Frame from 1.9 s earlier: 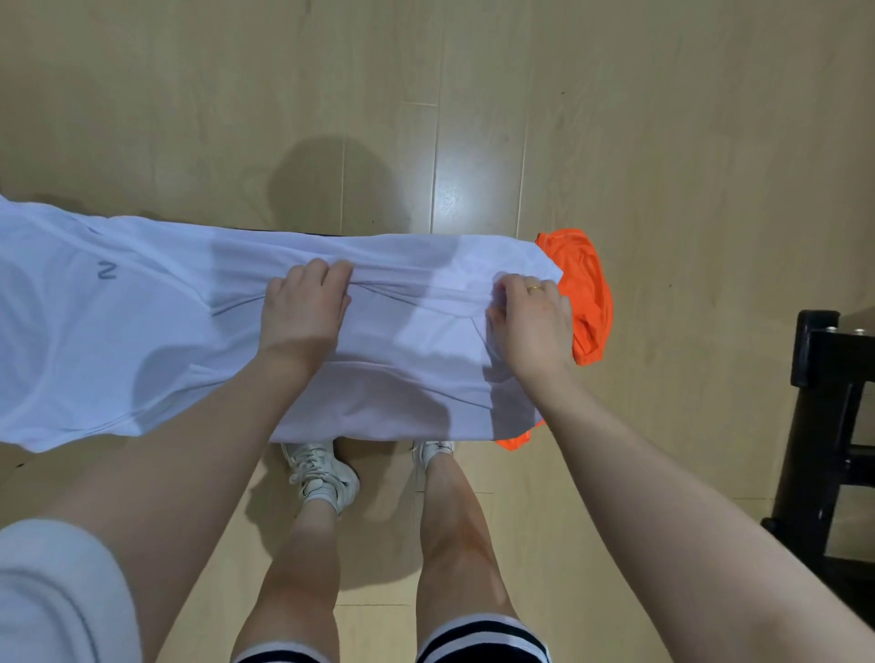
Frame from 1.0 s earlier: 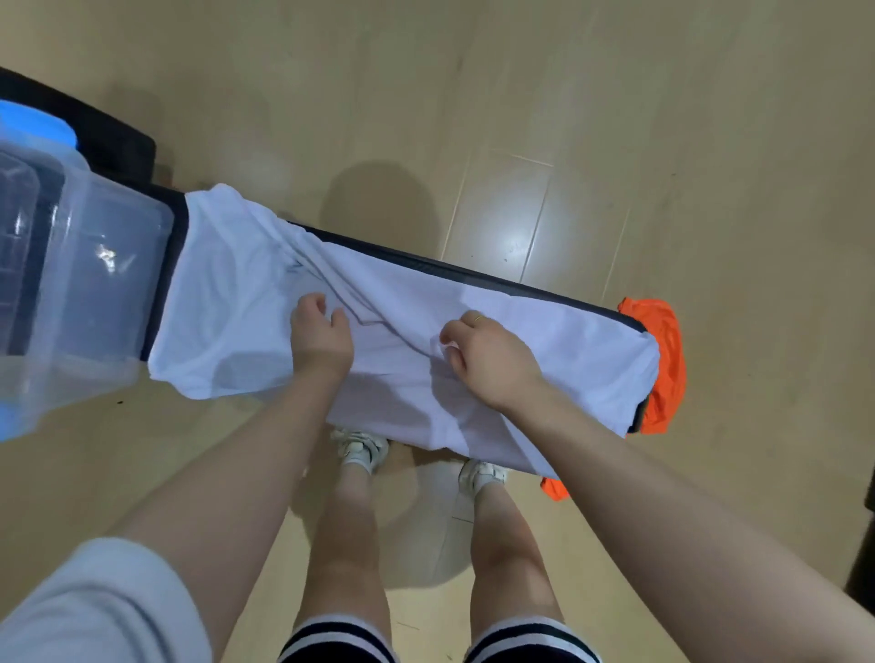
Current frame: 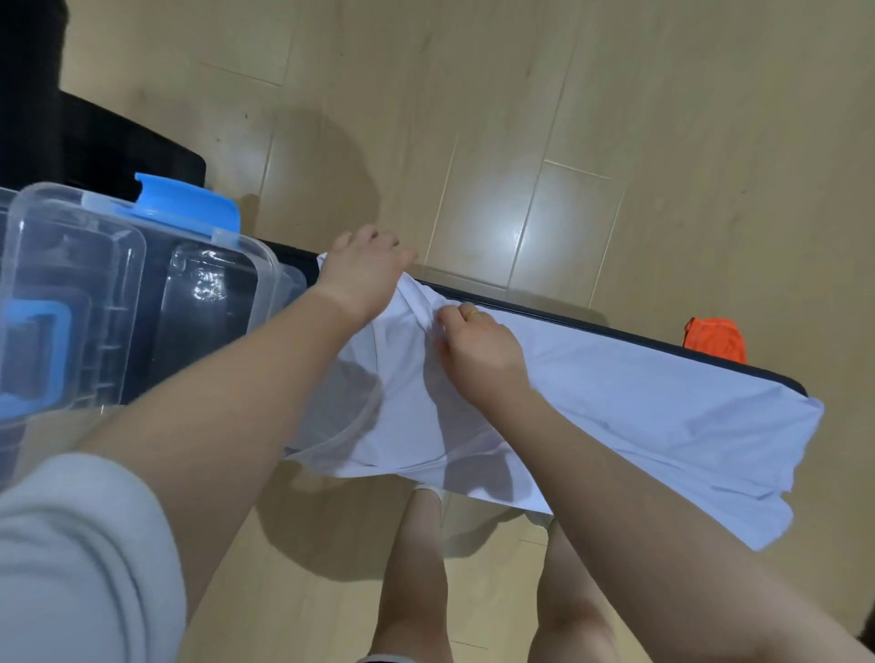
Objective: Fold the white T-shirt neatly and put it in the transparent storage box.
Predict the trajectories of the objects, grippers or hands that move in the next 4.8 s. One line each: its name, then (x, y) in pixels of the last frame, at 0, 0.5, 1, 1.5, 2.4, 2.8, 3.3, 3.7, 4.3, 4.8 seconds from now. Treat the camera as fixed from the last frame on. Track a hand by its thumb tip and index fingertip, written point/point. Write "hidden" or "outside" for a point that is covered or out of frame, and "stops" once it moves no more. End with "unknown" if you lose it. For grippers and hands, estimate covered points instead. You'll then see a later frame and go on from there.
white T-shirt: (533, 403) (532, 407) (535, 416) (531, 385) (511, 372) (545, 383) (562, 384) (561, 394) (487, 414) (482, 424)
left hand: (371, 266)/(406, 242) (345, 297)/(360, 297) (361, 332)/(375, 304) (486, 364)/(479, 345) (592, 434)/(601, 401) (646, 461)/(639, 431) (653, 411)/(634, 336) (572, 426)/(531, 381) (291, 426)/(272, 451) (286, 408)/(294, 407)
right hand: (452, 337)/(454, 326) (460, 355)/(447, 342) (553, 336)/(551, 333) (577, 380)/(582, 371) (693, 472)/(713, 451) (783, 492)/(780, 471) (745, 438)/(781, 394) (629, 433)/(629, 394) (383, 318)/(373, 296) (374, 327)/(354, 309)

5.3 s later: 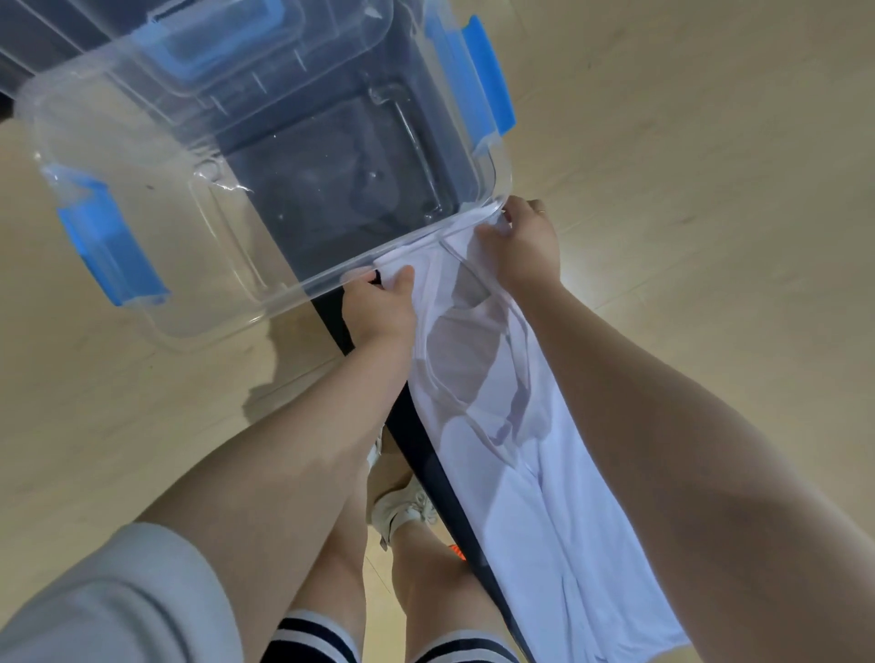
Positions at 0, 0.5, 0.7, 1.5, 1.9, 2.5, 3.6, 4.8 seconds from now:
white T-shirt: (520, 437) (552, 491) (531, 513) (527, 513) (513, 500) (524, 488) (538, 532) (521, 449)
left hand: (402, 265)/(383, 272) (441, 317)/(436, 321) (379, 282)/(388, 287) (501, 533)/(494, 531) (486, 519)/(488, 536) (522, 617)/(517, 617) (479, 580)/(486, 592) (543, 410)/(535, 416)
right hand: (492, 225)/(495, 204) (567, 250)/(574, 238) (535, 222)/(523, 208) (611, 486)/(587, 472) (588, 470)/(592, 460) (664, 591)/(666, 569) (634, 512)/(659, 545) (588, 379)/(589, 377)

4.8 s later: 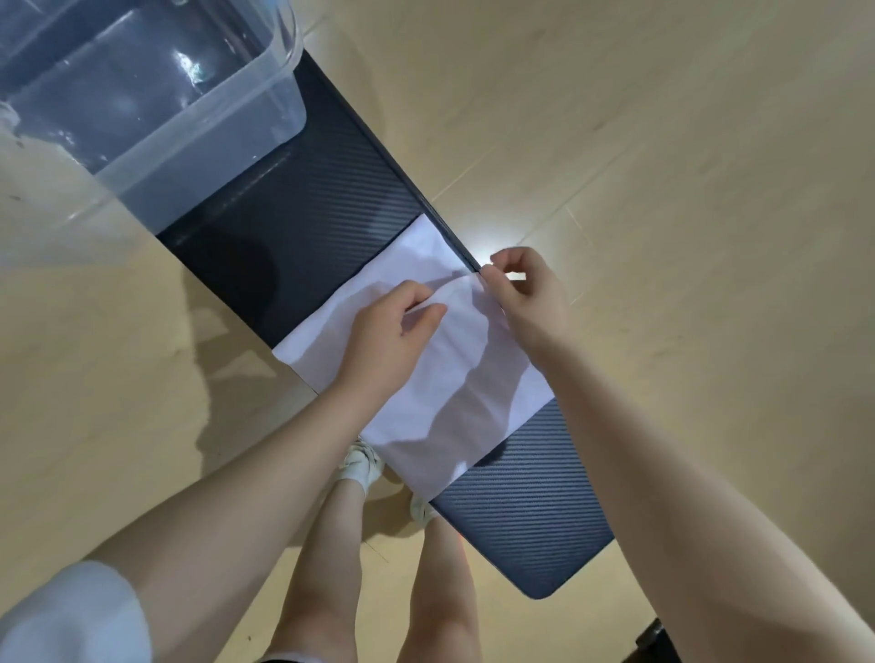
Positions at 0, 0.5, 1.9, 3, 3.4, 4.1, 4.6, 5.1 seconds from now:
white T-shirt: (431, 355) (414, 367) (397, 362) (444, 414) (443, 425) (420, 384) (418, 375) (423, 394)
left hand: (439, 306)/(433, 315) (396, 313)/(385, 280) (415, 428)/(349, 362) (422, 503)/(419, 512) (386, 471)/(390, 455) (404, 416)/(403, 374) (368, 400)/(316, 361) (357, 407)/(348, 401)
right hand: (485, 269)/(488, 268) (475, 287)/(472, 284) (427, 366)/(423, 314) (552, 410)/(564, 414) (531, 373)/(535, 381) (435, 350)/(423, 305) (510, 318)/(501, 289) (491, 377)/(496, 376)

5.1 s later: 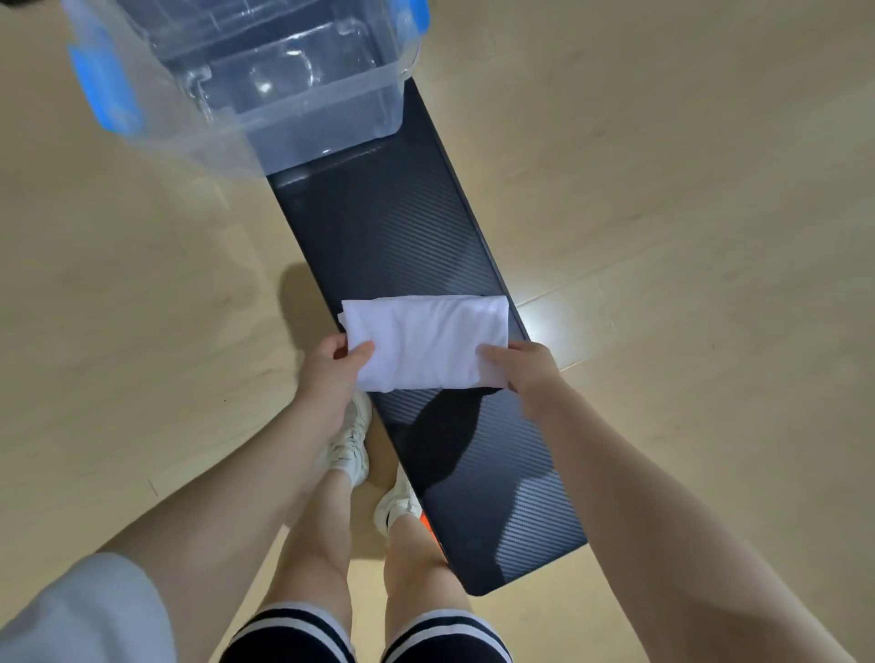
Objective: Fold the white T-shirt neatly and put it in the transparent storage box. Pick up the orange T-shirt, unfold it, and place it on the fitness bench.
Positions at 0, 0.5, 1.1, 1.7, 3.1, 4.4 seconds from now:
white T-shirt: (425, 342) (346, 205) outside (282, 77) outside hidden
orange T-shirt: (425, 524) (425, 524) (425, 524) (425, 524) (425, 524) (514, 643)
left hand: (370, 338)/(363, 339) (232, 188)/(230, 175) (146, 7)/(151, 14) (248, 110)/(254, 82) outside (447, 636)/(448, 637)
right hand: (483, 353)/(487, 352) (457, 193)/(461, 211) outside (322, 110)/(330, 57) outside outside/(481, 662)

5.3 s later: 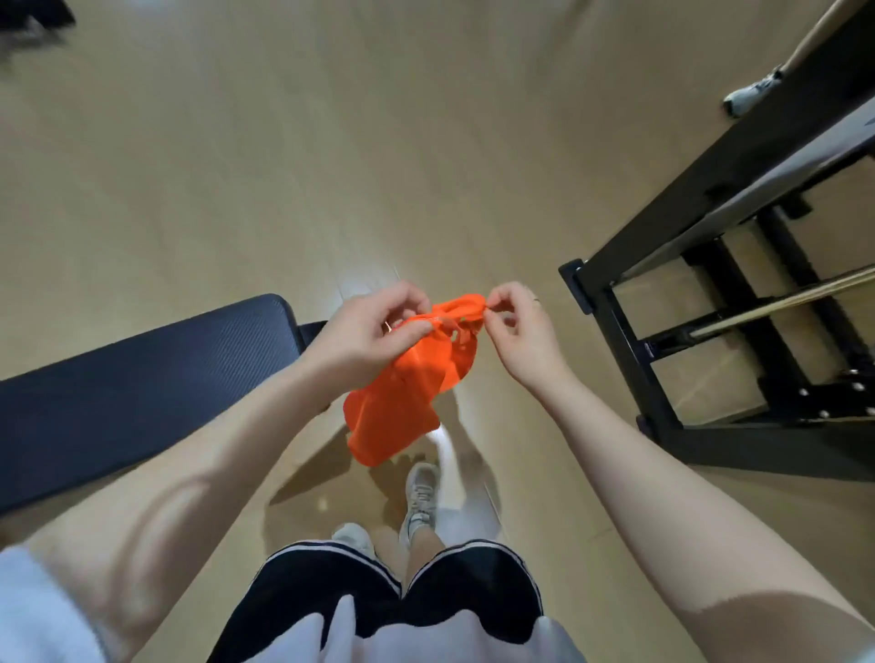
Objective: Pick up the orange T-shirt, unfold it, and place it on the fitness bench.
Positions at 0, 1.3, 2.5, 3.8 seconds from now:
orange T-shirt: (410, 376) (387, 368) (399, 371) (436, 349)
left hand: (435, 322)/(432, 321) (371, 300)/(383, 291) (402, 279)/(415, 285) (450, 287)/(442, 230)
right hand: (487, 317)/(483, 305) (407, 289)/(389, 261) (409, 302)/(409, 290) (455, 265)/(458, 271)

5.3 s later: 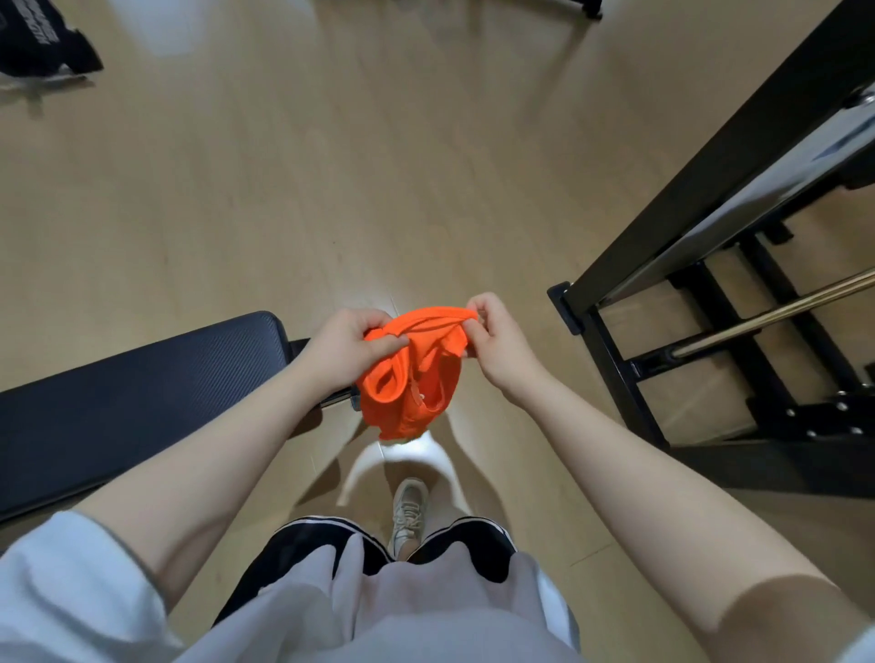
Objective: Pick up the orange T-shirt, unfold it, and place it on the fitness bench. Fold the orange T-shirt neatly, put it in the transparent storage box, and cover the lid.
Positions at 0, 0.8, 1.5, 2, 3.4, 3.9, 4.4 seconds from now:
orange T-shirt: (414, 369) (402, 346) (388, 279) (256, 332) (66, 416) (93, 417) (142, 416)
left hand: (406, 337)/(401, 345) (326, 266)/(327, 267) (325, 156)/(329, 154) (170, 300)/(179, 305) outside (90, 491)/(96, 490) (133, 475)/(133, 480)
right hand: (466, 322)/(461, 321) (494, 312)/(475, 310) (481, 310)/(489, 304) (272, 396)/(268, 401) (11, 525)/(4, 527) (190, 494)/(181, 497) (237, 435)/(239, 434)

